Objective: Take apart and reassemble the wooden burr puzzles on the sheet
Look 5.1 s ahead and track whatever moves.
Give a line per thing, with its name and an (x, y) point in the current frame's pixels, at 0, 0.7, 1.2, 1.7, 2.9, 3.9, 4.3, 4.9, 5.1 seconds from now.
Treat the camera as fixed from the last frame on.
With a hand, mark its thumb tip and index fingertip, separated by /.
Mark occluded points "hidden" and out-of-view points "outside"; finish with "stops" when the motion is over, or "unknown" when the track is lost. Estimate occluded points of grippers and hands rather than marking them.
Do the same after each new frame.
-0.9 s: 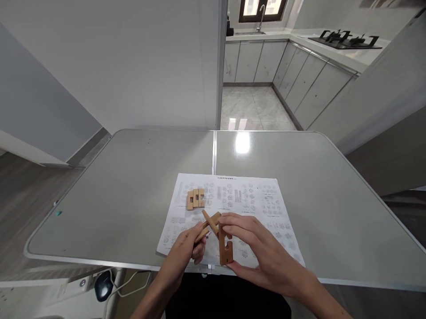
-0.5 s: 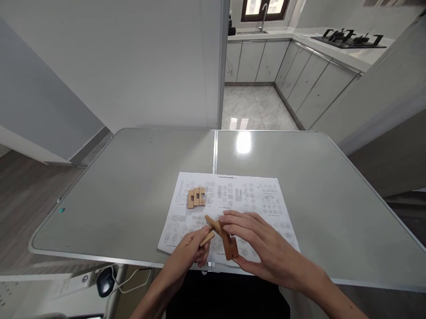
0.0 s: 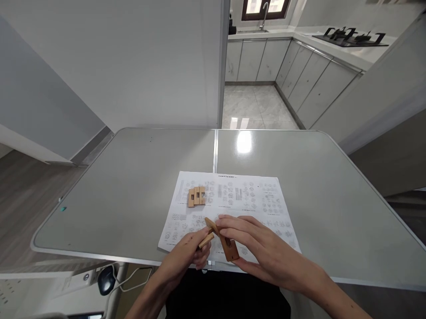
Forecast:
dark wooden star burr puzzle: (210, 232) (216, 245) (216, 243) (278, 194) (281, 185) stops
light notched wooden puzzle piece: (191, 198) (191, 198) (191, 198) (191, 198) (191, 198) hidden hidden (223, 218) (215, 214)
light notched wooden puzzle piece: (202, 195) (202, 195) (202, 195) (202, 195) (202, 195) (202, 195) (232, 218) (240, 219) (245, 218)
left hand: (211, 225)/(201, 250) (218, 234)/(207, 260) (209, 221)/(207, 255) (186, 215)/(183, 231) (189, 215)/(184, 231) (207, 202)/(204, 186) (235, 225)/(236, 205) (225, 232)/(222, 205) (218, 226)/(214, 202)
right hand: (239, 252)/(217, 232) (237, 255)/(215, 235) (234, 252)/(217, 233) (273, 207)/(278, 186) (279, 208)/(301, 192) (252, 228)/(248, 231) (253, 228)/(248, 229) (242, 231)/(240, 225) (245, 231)/(244, 227)

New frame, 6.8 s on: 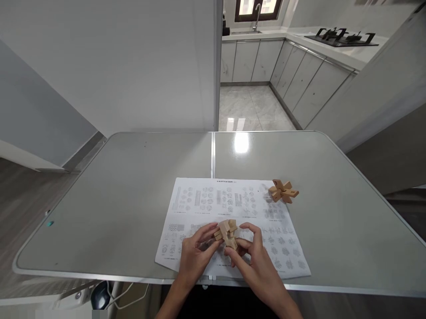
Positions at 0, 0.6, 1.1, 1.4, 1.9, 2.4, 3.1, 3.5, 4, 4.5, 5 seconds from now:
light notched wooden puzzle piece: (220, 234) (220, 238) (233, 253) (231, 255) (221, 239) (221, 239) (220, 239) (221, 240) (221, 240) (223, 242) (231, 252)
light notched wooden puzzle piece: (233, 224) (233, 224) (233, 224) (233, 224) (233, 224) (243, 237) (244, 242) (244, 246) (246, 250) (241, 244) (239, 255)
light notched wooden puzzle piece: (228, 235) (231, 230) (233, 245) (232, 246) (220, 232) (220, 234) (219, 232) (220, 233) (220, 234) (222, 235) (230, 244)
left hand: (221, 242)/(218, 225) (221, 244)/(217, 232) (237, 281)/(228, 230) (237, 279)/(231, 238) (226, 252)/(216, 226) (228, 254)/(217, 227) (226, 252)/(216, 227) (228, 256)/(217, 227) (228, 256)/(217, 228) (231, 258)/(218, 228) (236, 270)/(227, 238)
right hand: (229, 245)/(237, 228) (233, 237)/(226, 235) (237, 244)/(230, 250) (236, 244)/(226, 249) (232, 244)/(231, 237) (256, 229)/(243, 233) (244, 234)/(236, 240) (242, 234)/(231, 233) (246, 248)/(237, 244) (243, 250)/(238, 273) (241, 246)/(245, 283)

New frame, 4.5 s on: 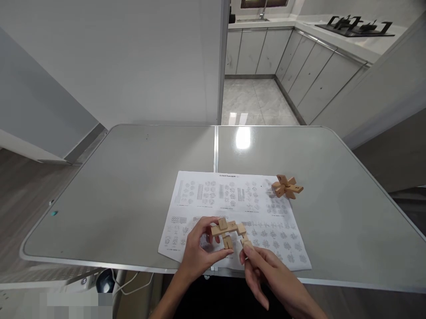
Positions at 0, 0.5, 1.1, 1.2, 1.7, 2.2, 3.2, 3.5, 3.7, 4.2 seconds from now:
light notched wooden puzzle piece: (226, 235) (233, 245) (235, 246) (235, 243) (229, 241) (225, 238) (229, 245) (229, 247) stops
light notched wooden puzzle piece: (244, 237) (242, 248) (242, 247) (241, 248) (236, 247) (232, 246) (235, 242) (233, 247) stops
light notched wooden puzzle piece: (224, 229) (232, 237) (235, 236) (234, 236) (233, 235) (225, 234) (228, 236) (226, 240) (226, 239) (224, 245)
left hand: (233, 251)/(220, 221) (238, 262)/(230, 231) (237, 263)/(234, 231) (232, 251)/(232, 231) (224, 235)/(227, 229) (226, 239)/(224, 233) (237, 258)/(232, 228) (240, 265)/(234, 232) (240, 265)/(233, 230) (238, 274)/(235, 233)
right hand: (246, 243)/(240, 265) (244, 239)/(247, 275) (245, 239)/(251, 274) (242, 237)/(249, 271) (236, 239)/(242, 272) (230, 241)/(240, 270) (237, 244)/(239, 251) (237, 251)/(230, 247) (239, 250)/(234, 242) (236, 242)/(239, 260)

